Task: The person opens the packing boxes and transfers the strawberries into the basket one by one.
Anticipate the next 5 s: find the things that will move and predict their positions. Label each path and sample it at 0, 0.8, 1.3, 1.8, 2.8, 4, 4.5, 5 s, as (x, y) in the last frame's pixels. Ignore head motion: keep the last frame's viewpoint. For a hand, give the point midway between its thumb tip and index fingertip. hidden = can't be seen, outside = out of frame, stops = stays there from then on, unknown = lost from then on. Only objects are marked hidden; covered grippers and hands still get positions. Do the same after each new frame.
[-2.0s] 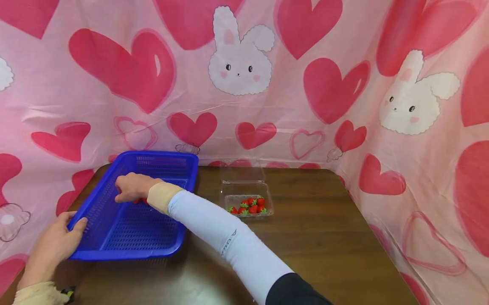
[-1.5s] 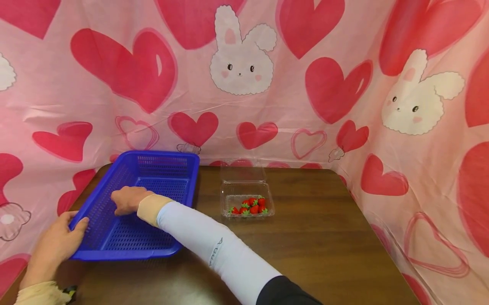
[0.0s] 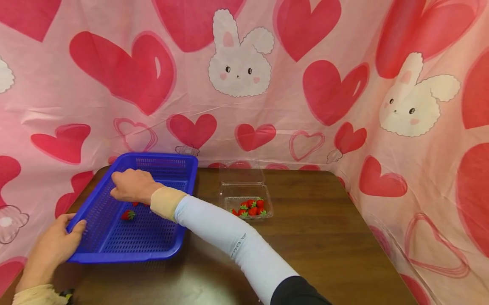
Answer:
red strawberry: (244, 205) (244, 205) (244, 205) (244, 205) (244, 204) (238, 189) (223, 175) (192, 169)
right hand: (114, 192) (167, 165) (199, 168) (223, 182) (241, 210) (235, 194) (218, 181) (187, 174)

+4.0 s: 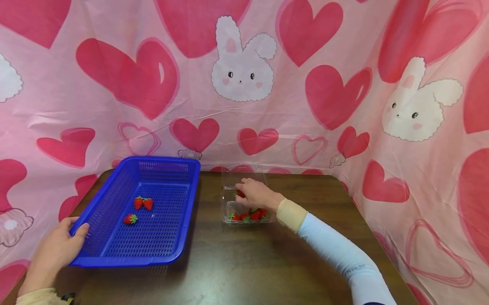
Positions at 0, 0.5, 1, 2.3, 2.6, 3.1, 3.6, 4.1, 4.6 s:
red strawberry: (241, 193) (226, 179) (195, 173) (120, 213) (113, 216) (117, 222) (121, 226) (125, 231) (125, 231)
right hand: (237, 198) (221, 185) (190, 179) (115, 219) (112, 224) (112, 235) (118, 236) (113, 217) (127, 192)

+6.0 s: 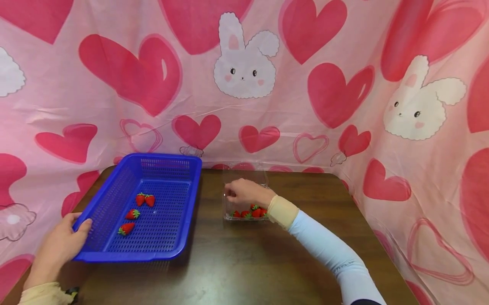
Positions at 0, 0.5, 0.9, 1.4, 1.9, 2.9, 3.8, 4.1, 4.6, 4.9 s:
red strawberry: (236, 214) (236, 214) (235, 213) (234, 206) (231, 188) (192, 179) (163, 190) (162, 192) (163, 200) (166, 203)
right hand: (227, 200) (231, 212) (233, 217) (233, 209) (229, 193) (188, 184) (160, 196) (159, 196) (160, 200) (163, 201)

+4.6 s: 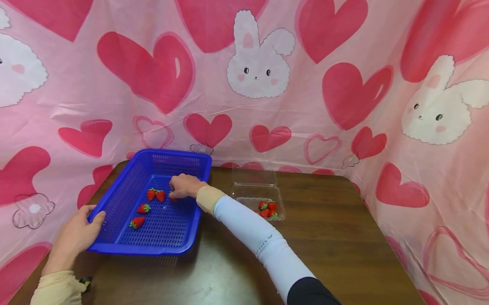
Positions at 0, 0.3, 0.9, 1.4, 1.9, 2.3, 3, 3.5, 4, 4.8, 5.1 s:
red strawberry: hidden hidden hidden hidden (264, 207) (264, 207) (264, 207) (261, 205) (259, 196) (243, 181) (229, 177)
right hand: (170, 197) (173, 198) (171, 185) (196, 176) (233, 176) (253, 190) (260, 208) (259, 210) (256, 203) (237, 188) (222, 183)

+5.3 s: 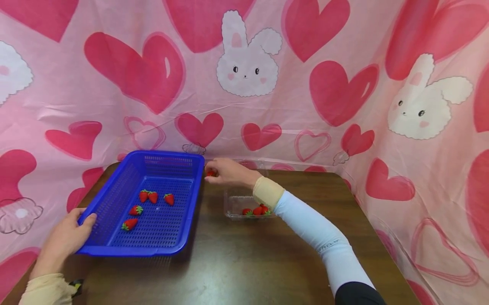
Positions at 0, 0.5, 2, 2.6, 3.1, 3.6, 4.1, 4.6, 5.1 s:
red strawberry: (210, 172) (181, 177) (154, 207) stops
right hand: (204, 179) (174, 185) (152, 211) (151, 209) (153, 196) (170, 177) (207, 171) (238, 180) (252, 200)

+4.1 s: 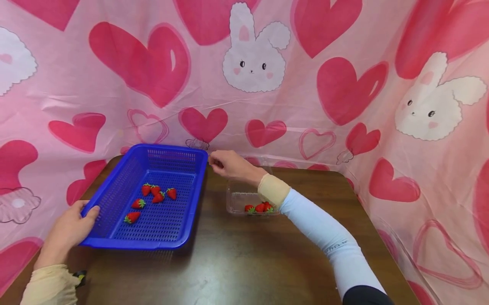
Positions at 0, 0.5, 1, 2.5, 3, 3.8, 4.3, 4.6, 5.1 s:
red strawberry: (260, 208) (260, 208) (260, 208) (254, 187) (246, 176) (195, 175) (175, 188) (166, 197) (166, 207)
right hand: (211, 166) (243, 175) (256, 196) (250, 193) (241, 178) (190, 179) (171, 194) (164, 203) (161, 210)

